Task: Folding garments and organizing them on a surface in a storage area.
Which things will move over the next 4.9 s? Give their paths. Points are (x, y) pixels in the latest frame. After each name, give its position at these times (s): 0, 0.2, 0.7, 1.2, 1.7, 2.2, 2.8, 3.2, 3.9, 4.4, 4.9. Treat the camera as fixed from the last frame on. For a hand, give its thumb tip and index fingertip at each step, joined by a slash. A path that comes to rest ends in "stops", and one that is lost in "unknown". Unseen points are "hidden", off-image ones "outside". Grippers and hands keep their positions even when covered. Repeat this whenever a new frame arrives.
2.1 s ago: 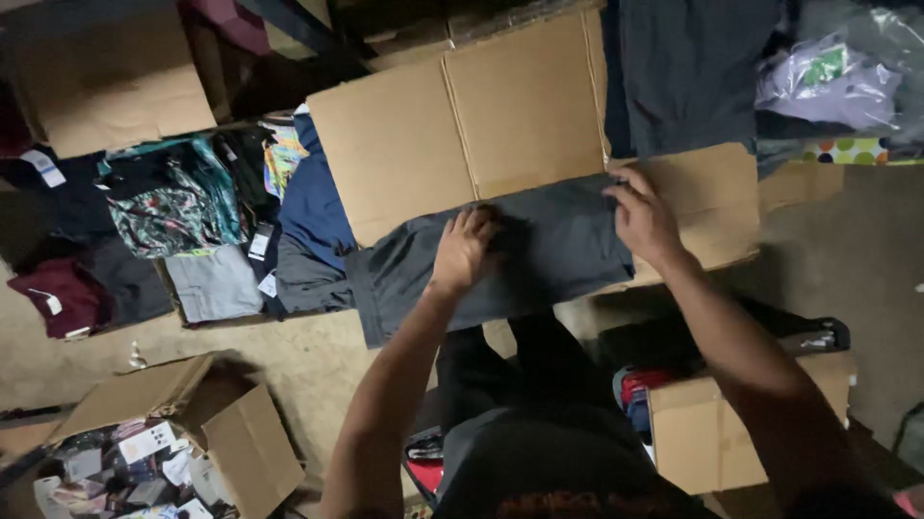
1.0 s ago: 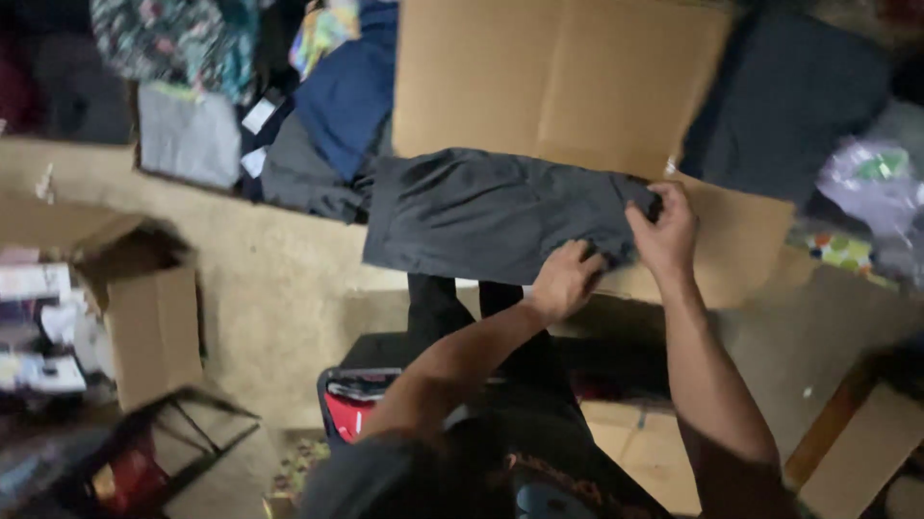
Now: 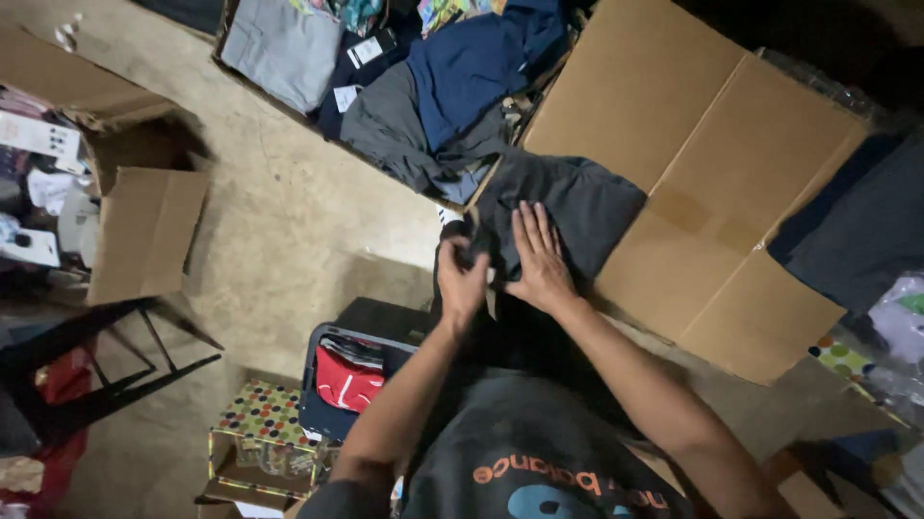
dark grey drawstring shorts: (563, 216) (567, 223) (652, 264) (643, 244) (658, 243) (802, 302) outside outside outside stops
dark grey drawstring shorts: (393, 133) (393, 133) (393, 133) (393, 133) (393, 133) (393, 133) (393, 133) (393, 133) (393, 133) (414, 125) (423, 109)
left hand: (481, 256)/(467, 243) (508, 260)/(494, 253) (604, 266)/(584, 231) (625, 255)/(608, 231) (645, 241)/(614, 239) (844, 294)/(801, 269) (881, 229)/(890, 193) (895, 247)/(908, 200) (621, 207)/(614, 178) (477, 182)/(463, 175) (454, 155)/(459, 144)
right hand: (508, 279)/(514, 211) (513, 282)/(513, 209) (682, 282)/(655, 260) (695, 235)/(716, 230) (708, 243)/(731, 240) (880, 320)/(888, 321) outside outside (678, 229)/(704, 202) (594, 222)/(593, 210) (599, 195)/(593, 185)

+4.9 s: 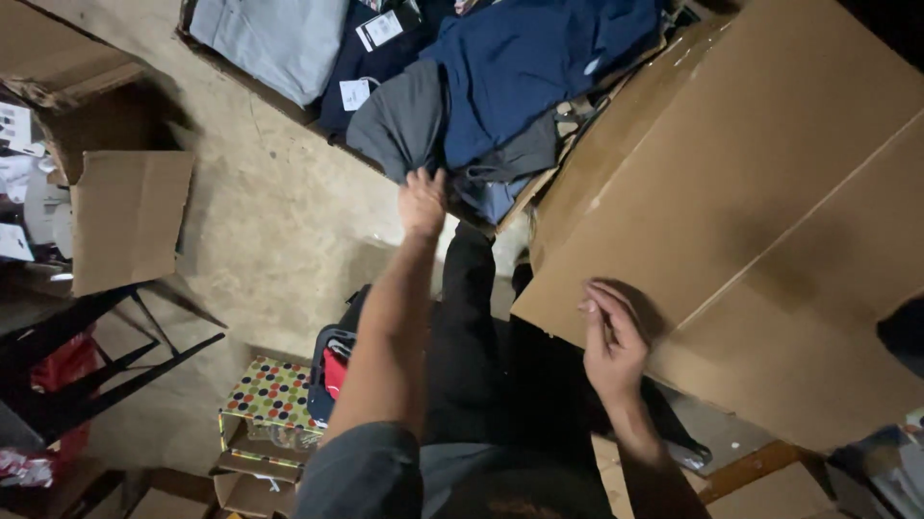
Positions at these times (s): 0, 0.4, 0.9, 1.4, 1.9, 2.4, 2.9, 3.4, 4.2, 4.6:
dark grey drawstring shorts: (401, 127) (439, 197) outside outside outside outside outside outside outside outside
left hand: (434, 189)/(439, 176) (394, 193)/(398, 197) outside outside outside outside outside outside outside outside
right hand: (589, 303)/(582, 292) (601, 317)/(595, 302) outside outside outside outside outside outside outside outside

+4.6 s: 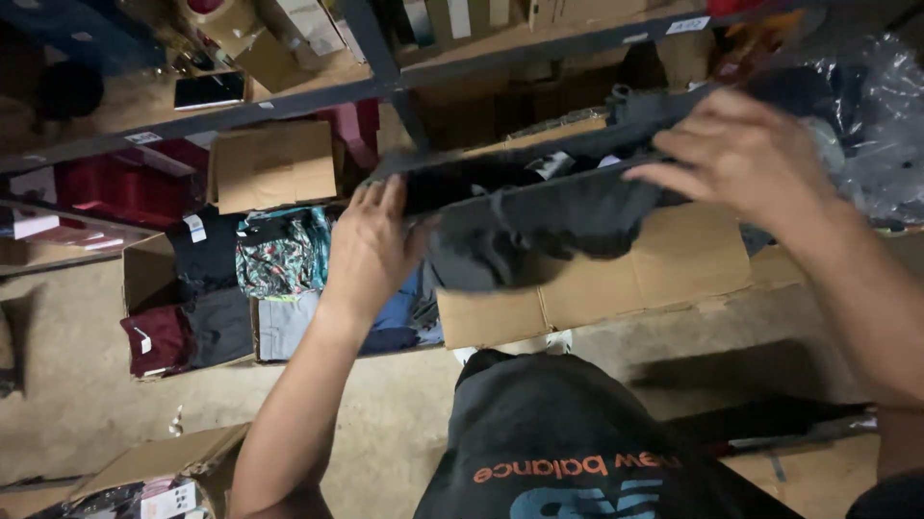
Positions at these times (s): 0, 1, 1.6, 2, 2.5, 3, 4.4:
dark grey drawstring shorts: (531, 216) (549, 219) (541, 276) (540, 279) (538, 276) (536, 287) (532, 273)
left hand: (431, 226)/(402, 181) (432, 285)/(391, 225) (468, 257)/(466, 250) (523, 240)/(526, 219) (534, 266)/(528, 262) (532, 246)/(532, 248) (522, 225)/(520, 222)
right hand: (645, 170)/(661, 141) (748, 210)/(756, 178) (597, 209)/(590, 196) (550, 269)/(539, 263) (578, 243)/(576, 237) (548, 253)/(542, 243) (546, 234)/(550, 230)

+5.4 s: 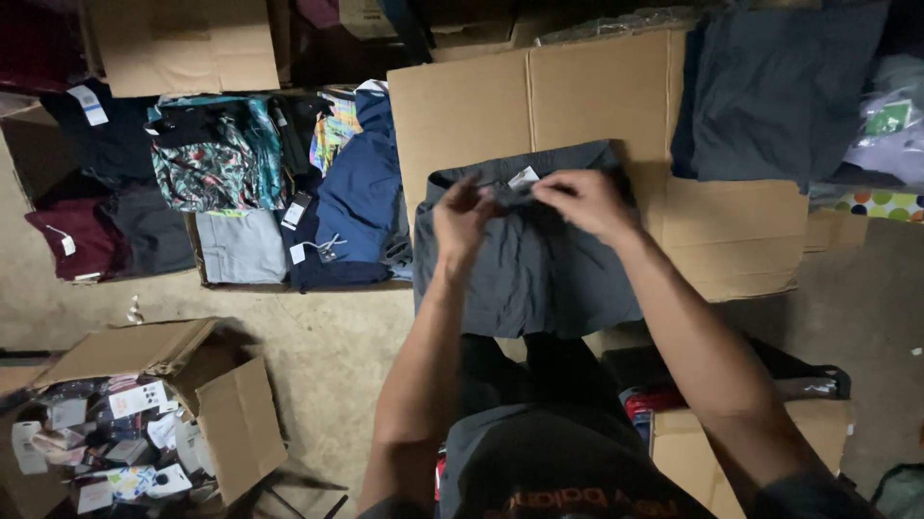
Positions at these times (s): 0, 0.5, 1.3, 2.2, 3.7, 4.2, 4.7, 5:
dark grey drawstring shorts: (527, 245) (535, 244) (535, 247) (527, 249) (529, 244) (533, 261) (610, 312) (604, 261)
left hand: (497, 195)/(480, 177) (464, 196)/(471, 176) (516, 187)/(508, 204) (524, 207)/(522, 187) (466, 190)/(425, 176) (422, 216)/(432, 196) (395, 333)/(309, 321) (308, 279)/(201, 278)
right hand: (541, 197)/(539, 191) (609, 179)/(608, 163) (596, 169)/(591, 172) (532, 205)/(527, 195) (584, 162)/(588, 130) (651, 177)/(638, 171) (897, 251)/outside outside

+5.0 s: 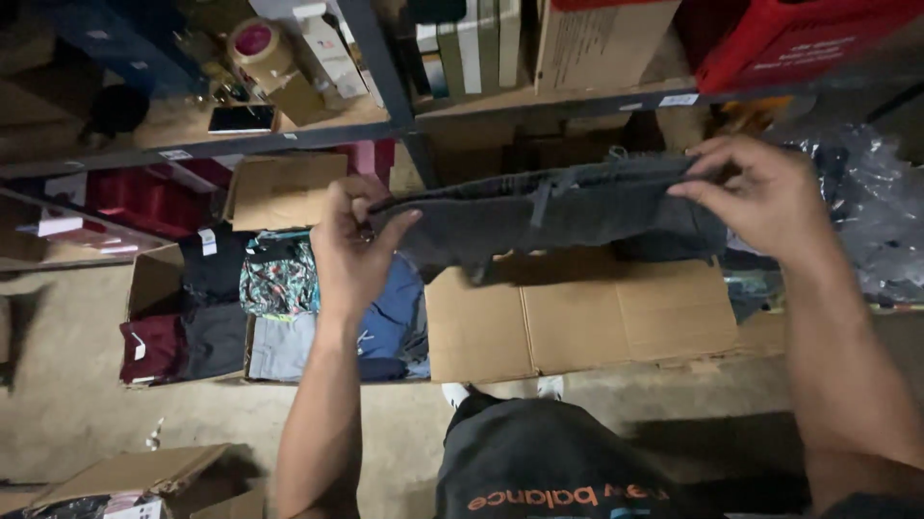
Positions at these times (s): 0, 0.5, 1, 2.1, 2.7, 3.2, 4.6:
dark grey drawstring shorts: (537, 216) (555, 234) (566, 325) (495, 265) (458, 267) (544, 237) (561, 311)
left hand: (411, 220)/(378, 201) (367, 261)/(359, 241) (597, 161)/(539, 71) (513, 213)/(481, 194) (422, 238)/(405, 202) (431, 254)/(431, 236) (562, 276)/(562, 255)
right hand: (683, 196)/(699, 175) (779, 144)/(777, 128) (615, 155)/(577, 130) (536, 285)/(531, 243) (579, 302)/(568, 285) (653, 254)/(650, 237) (627, 271)/(631, 263)

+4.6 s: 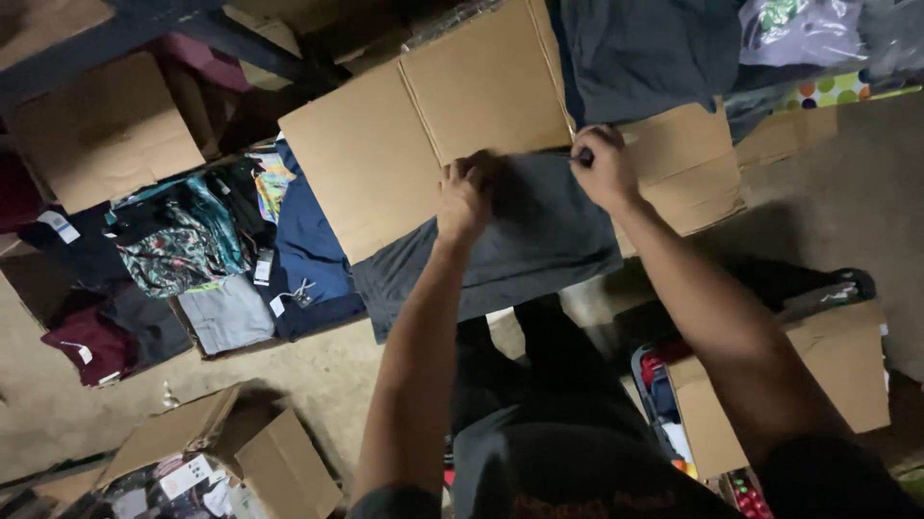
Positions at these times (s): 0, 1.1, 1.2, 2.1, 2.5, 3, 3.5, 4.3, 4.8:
dark grey drawstring shorts: (498, 245) (494, 254) (497, 259) (456, 279) (432, 285) (408, 302) (418, 301) (448, 287) (442, 289)
left hand: (490, 196)/(483, 167) (477, 212)/(471, 186) (480, 229)/(480, 209) (521, 252)/(505, 217) (373, 278)/(408, 263) (380, 334)/(335, 302) (410, 341)/(370, 329) (421, 343)/(418, 350) (422, 344)/(425, 352)
right hand: (571, 164)/(573, 157) (579, 178)/(575, 163) (588, 183)/(579, 175) (549, 228)/(563, 210) (416, 300)/(424, 280) (439, 312)/(419, 294) (437, 248)/(441, 246) (439, 342)/(397, 316) (433, 342)/(390, 323)

